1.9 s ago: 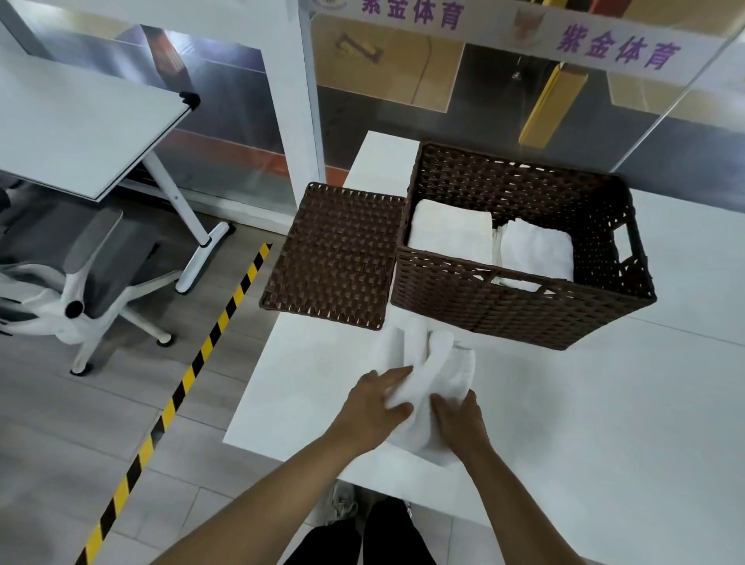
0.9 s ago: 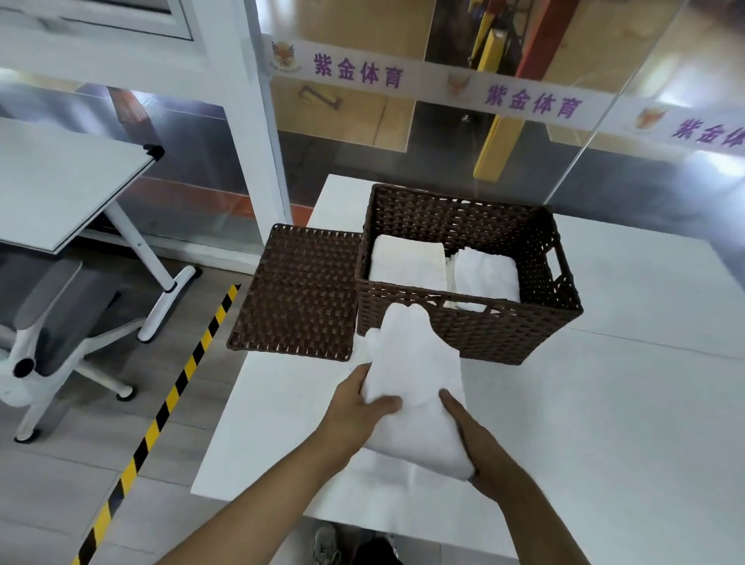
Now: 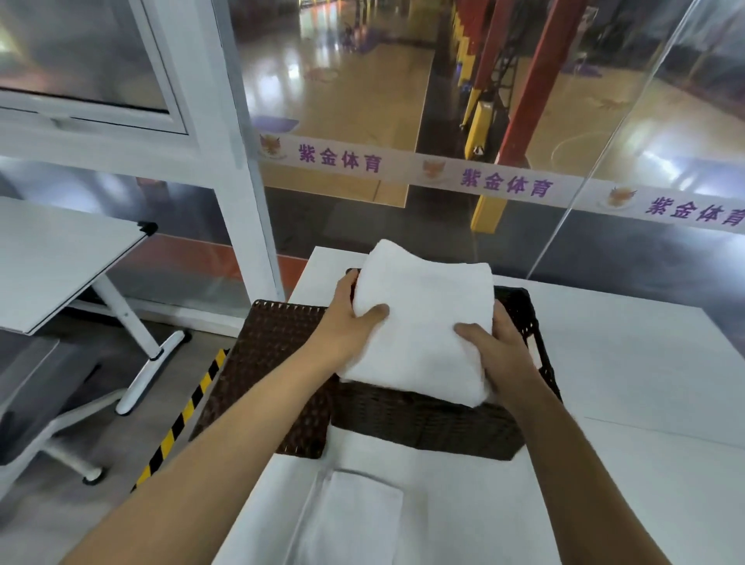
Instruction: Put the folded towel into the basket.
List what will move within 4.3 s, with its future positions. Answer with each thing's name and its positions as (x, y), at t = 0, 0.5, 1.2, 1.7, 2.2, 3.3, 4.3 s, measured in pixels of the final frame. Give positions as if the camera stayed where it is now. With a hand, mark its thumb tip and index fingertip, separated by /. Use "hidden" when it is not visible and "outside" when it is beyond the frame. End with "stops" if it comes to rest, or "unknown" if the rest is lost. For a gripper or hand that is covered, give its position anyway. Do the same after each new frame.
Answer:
folded white towel: (421, 326) (388, 355) (387, 343) stops
folded white towel: (352, 522) (352, 522) (352, 522) (352, 522) (356, 542) outside (437, 429)
left hand: (387, 301)/(363, 268) (375, 337)/(384, 293) (381, 360)/(388, 340) (343, 446)/(356, 426) (325, 553)/(335, 513) outside (392, 471)/(400, 424)
right hand: (455, 325)/(466, 296) (412, 341)/(437, 316) (413, 347)/(413, 318) (403, 435)/(409, 401) (376, 553)/(378, 518) outside (468, 448)/(491, 415)

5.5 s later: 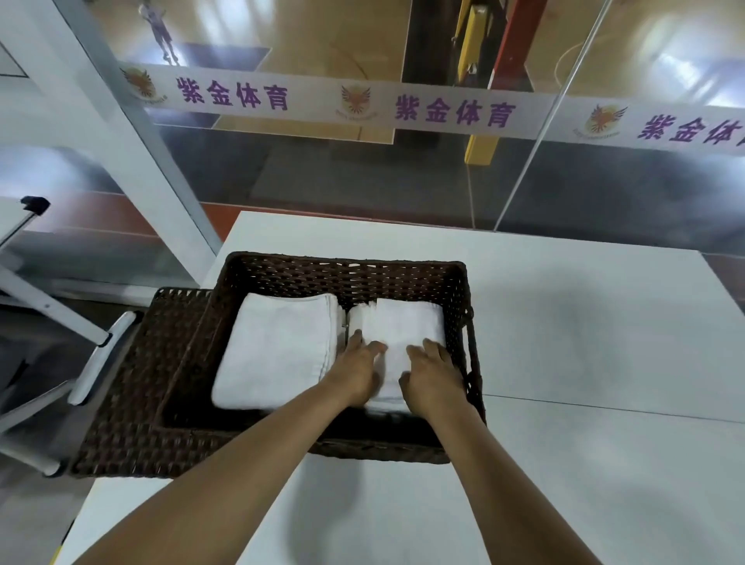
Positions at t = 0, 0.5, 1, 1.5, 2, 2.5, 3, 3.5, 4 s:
brown woven basket lid: (151, 382) (151, 382) (151, 382) (151, 382) (151, 382) (139, 434) outside outside outside
left hand: (374, 374)/(383, 340) (332, 370)/(341, 335) (259, 386)/(270, 357) (80, 493)/(97, 463) (112, 517)/(130, 468) outside/(129, 544) outside/(110, 545) outside outside
right hand: (406, 370)/(412, 344) (396, 365)/(400, 335) (327, 366)/(329, 327) (143, 464)/(142, 426) (173, 530)/(186, 475) (199, 564)/(211, 508) outside/(326, 550) outside outside

